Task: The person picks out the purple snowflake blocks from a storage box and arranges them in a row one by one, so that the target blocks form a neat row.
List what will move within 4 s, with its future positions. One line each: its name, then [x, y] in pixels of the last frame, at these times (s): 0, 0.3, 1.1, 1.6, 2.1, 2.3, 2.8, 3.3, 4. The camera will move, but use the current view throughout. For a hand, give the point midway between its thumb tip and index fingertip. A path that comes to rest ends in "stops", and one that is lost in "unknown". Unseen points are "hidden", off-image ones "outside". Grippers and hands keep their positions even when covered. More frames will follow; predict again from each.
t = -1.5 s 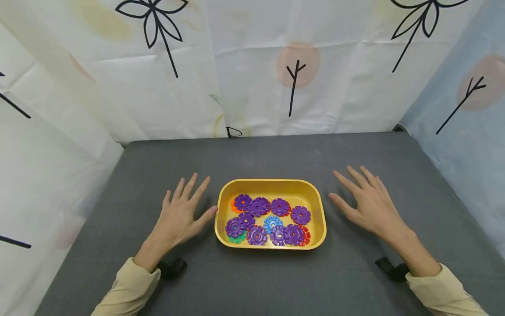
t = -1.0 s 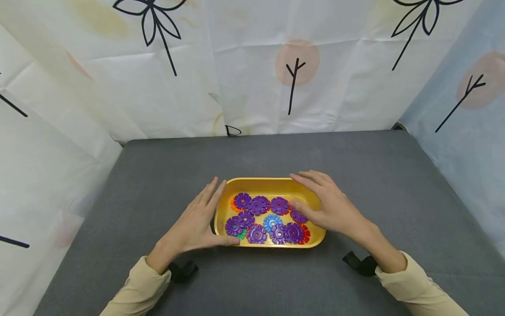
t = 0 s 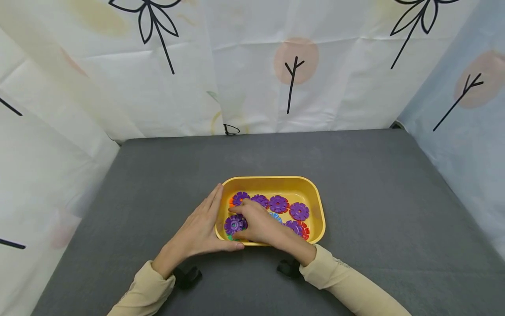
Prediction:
yellow plastic storage box: [271, 211] [271, 211] [267, 211] [265, 210] [255, 214] [252, 216] stops
purple snowflake block: [234, 226] [234, 225] [239, 219] [259, 196] [282, 169] [283, 166] [273, 163] [269, 165] [260, 166]
right hand: [228, 225] [226, 228] [233, 222] [254, 199] [278, 170] [279, 167] [269, 165] [263, 167] [258, 167]

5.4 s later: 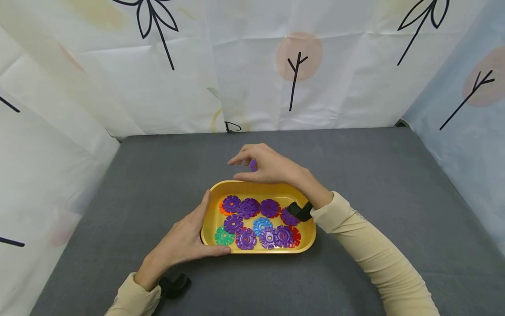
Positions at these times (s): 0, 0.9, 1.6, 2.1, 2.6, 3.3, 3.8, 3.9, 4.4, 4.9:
purple snowflake block: [250, 208] [245, 208] [244, 211] [238, 213] [238, 192] [274, 154] [279, 166] [279, 166] [275, 165] [271, 165]
right hand: [231, 172] [236, 217] [237, 220] [231, 222] [230, 199] [267, 158] [273, 167] [274, 168] [275, 166] [271, 166]

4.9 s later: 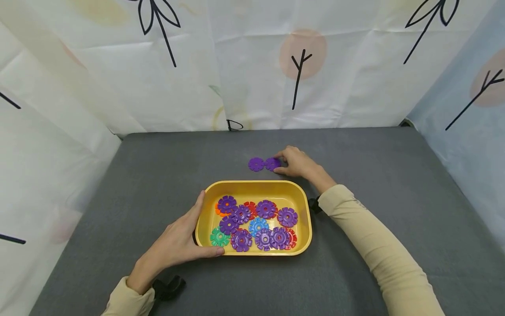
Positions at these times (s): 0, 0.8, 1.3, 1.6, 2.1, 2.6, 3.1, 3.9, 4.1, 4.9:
purple snowflake block: [227, 205] [227, 205] [227, 205] [227, 205] [234, 205] [235, 211] [235, 215] [234, 219] [233, 220] [232, 203]
right hand: [273, 165] [268, 148] [226, 173] [218, 197] [223, 211] [227, 216] [228, 219] [229, 225] [228, 227] [225, 208]

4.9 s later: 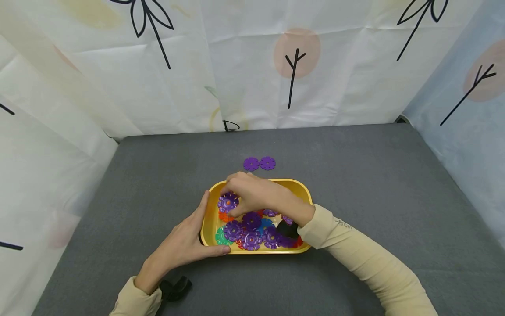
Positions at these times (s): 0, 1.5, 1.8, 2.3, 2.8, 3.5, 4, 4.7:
purple snowflake block: [228, 203] [286, 162] [285, 162] [284, 161] [281, 162] stops
right hand: [222, 209] [282, 164] [285, 163] [283, 163] [280, 164] [279, 155] [248, 155] [215, 214]

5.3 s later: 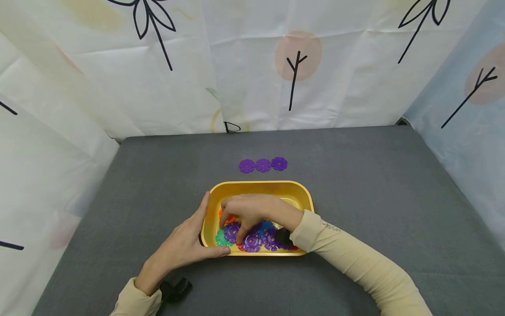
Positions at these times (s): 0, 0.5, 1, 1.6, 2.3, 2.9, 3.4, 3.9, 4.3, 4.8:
purple snowflake block: [233, 232] [230, 219] [230, 216] [230, 217] [227, 213] [237, 183] [270, 154] [293, 154] [298, 161] [297, 162]
right hand: [226, 239] [223, 227] [225, 221] [225, 222] [223, 217] [232, 189] [265, 158] [291, 156] [295, 162] [295, 162]

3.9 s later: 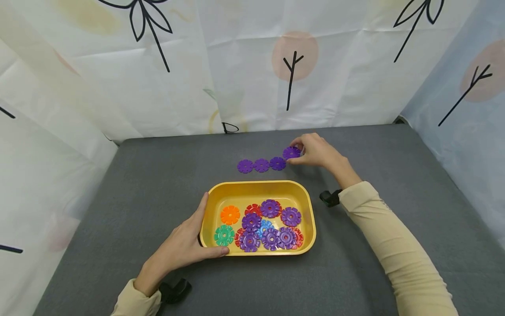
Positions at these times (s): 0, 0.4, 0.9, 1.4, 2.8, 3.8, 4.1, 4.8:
right hand: [289, 156] [293, 161] [293, 162] [292, 163] [243, 173] [244, 228] stops

